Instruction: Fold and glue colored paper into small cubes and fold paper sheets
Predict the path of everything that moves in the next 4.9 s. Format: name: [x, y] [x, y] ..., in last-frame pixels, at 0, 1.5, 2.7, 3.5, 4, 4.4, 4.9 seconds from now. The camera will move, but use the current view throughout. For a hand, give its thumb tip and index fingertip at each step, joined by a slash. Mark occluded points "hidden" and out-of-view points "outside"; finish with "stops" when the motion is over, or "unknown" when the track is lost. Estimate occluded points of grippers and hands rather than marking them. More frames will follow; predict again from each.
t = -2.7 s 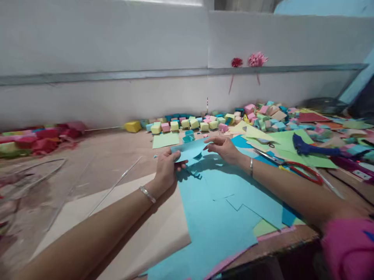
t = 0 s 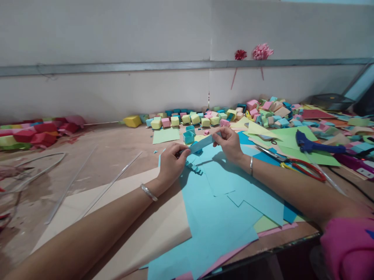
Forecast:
light blue paper strip: [201, 144] [204, 152] [204, 161] stops
left hand: [189, 150]/[190, 152] [199, 165]/[197, 156] [195, 161]/[197, 160] [194, 162]/[197, 161] [191, 162]/[197, 165] [195, 164]/[205, 165] [188, 176]/[189, 185]
right hand: [212, 134]/[215, 135] [214, 143]/[215, 144] [210, 157]/[209, 157] stops

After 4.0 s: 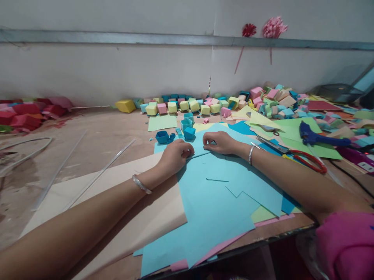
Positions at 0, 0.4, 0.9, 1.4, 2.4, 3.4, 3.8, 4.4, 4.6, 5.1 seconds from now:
light blue paper strip: [199, 152] [199, 150] [199, 152] [198, 152] [199, 150] [200, 150] [199, 141] [200, 147] stops
left hand: [188, 152]/[194, 154] [192, 154]/[202, 155] [185, 166]/[186, 175] [179, 171]/[180, 179] [189, 160]/[197, 155] [188, 161]/[196, 156] [196, 152]/[193, 137] [193, 149]/[194, 142] [189, 149]/[193, 151] [191, 150]/[193, 150]
right hand: [205, 148]/[205, 146] [205, 148]/[206, 147] [205, 148]/[207, 147] [206, 149]/[207, 147] [210, 152]/[215, 146] [215, 147]/[213, 141] [212, 133]/[214, 133] [211, 144]/[210, 145] [211, 144]/[209, 146] [208, 145]/[209, 146]

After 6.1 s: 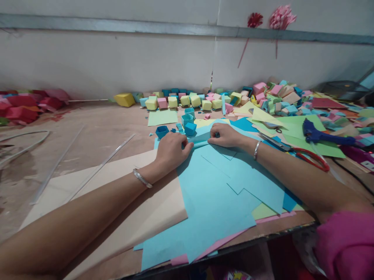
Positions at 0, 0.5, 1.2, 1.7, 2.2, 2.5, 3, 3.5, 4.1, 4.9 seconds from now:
left hand: [192, 144]/[186, 149] [192, 146]/[186, 151] [193, 146]/[186, 150] [193, 149]/[186, 156] [192, 148]/[185, 155] [192, 148]/[185, 155] [193, 148]/[186, 155] [193, 149]/[185, 155] [191, 151]/[180, 155] [191, 153]/[184, 156]
right hand: [209, 140]/[214, 140] [210, 142]/[213, 141] [211, 140]/[214, 141] [211, 142]/[218, 141] [212, 141]/[220, 141] [212, 140]/[219, 141] [217, 140]/[218, 138] [220, 138]/[220, 138] stops

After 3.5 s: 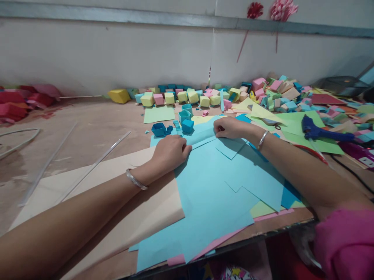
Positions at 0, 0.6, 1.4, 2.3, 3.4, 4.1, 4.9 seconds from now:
left hand: [190, 147]/[182, 153] [188, 149]/[178, 153] [189, 150]/[181, 154] [188, 154]/[183, 155] [191, 156]/[188, 159] [201, 162]/[200, 150] [200, 162]/[200, 150]
right hand: [218, 135]/[218, 135] [219, 135]/[219, 135] [219, 135]/[217, 136] [219, 135]/[217, 136] [219, 135]/[217, 136] [216, 148]/[210, 147] [215, 154]/[209, 150]

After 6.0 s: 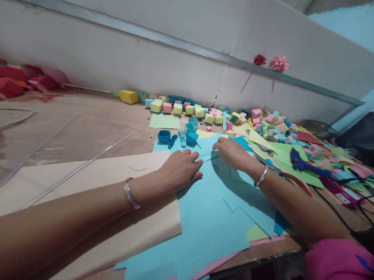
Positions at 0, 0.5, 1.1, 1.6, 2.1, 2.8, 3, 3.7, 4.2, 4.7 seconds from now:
left hand: [200, 175]/[198, 167] [200, 171]/[196, 169] [204, 178]/[204, 165] [204, 177]/[207, 163] [208, 176]/[212, 161] [198, 189]/[177, 185] [194, 181]/[176, 184] [212, 203]/[215, 171] [209, 210]/[217, 175] [212, 219]/[219, 179]
right hand: [221, 154]/[217, 153] [218, 157]/[215, 159] [218, 157]/[217, 157] [212, 160]/[217, 158] [220, 159]/[221, 158] stops

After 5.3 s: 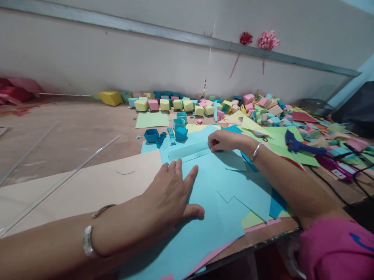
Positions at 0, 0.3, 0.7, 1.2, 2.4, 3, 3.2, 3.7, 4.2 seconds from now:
light blue paper strip: [189, 152] [189, 152] [187, 152] [184, 153] [187, 127] [188, 143] [189, 146] [190, 149] [191, 150]
left hand: [203, 216]/[196, 171] [197, 206]/[195, 174] [201, 200]/[197, 166] [203, 199]/[193, 170] [180, 139]/[179, 138] [178, 149]/[182, 147] [179, 152]/[182, 152] [189, 156]/[182, 159] [183, 151]/[178, 157]
right hand: [213, 150]/[214, 150] [213, 151]/[213, 149] [205, 164]/[204, 167] [198, 151]/[195, 151] [206, 145]/[202, 147] [200, 147]/[198, 150] [199, 152]/[200, 154] [199, 151]/[202, 152] [201, 148]/[205, 150]

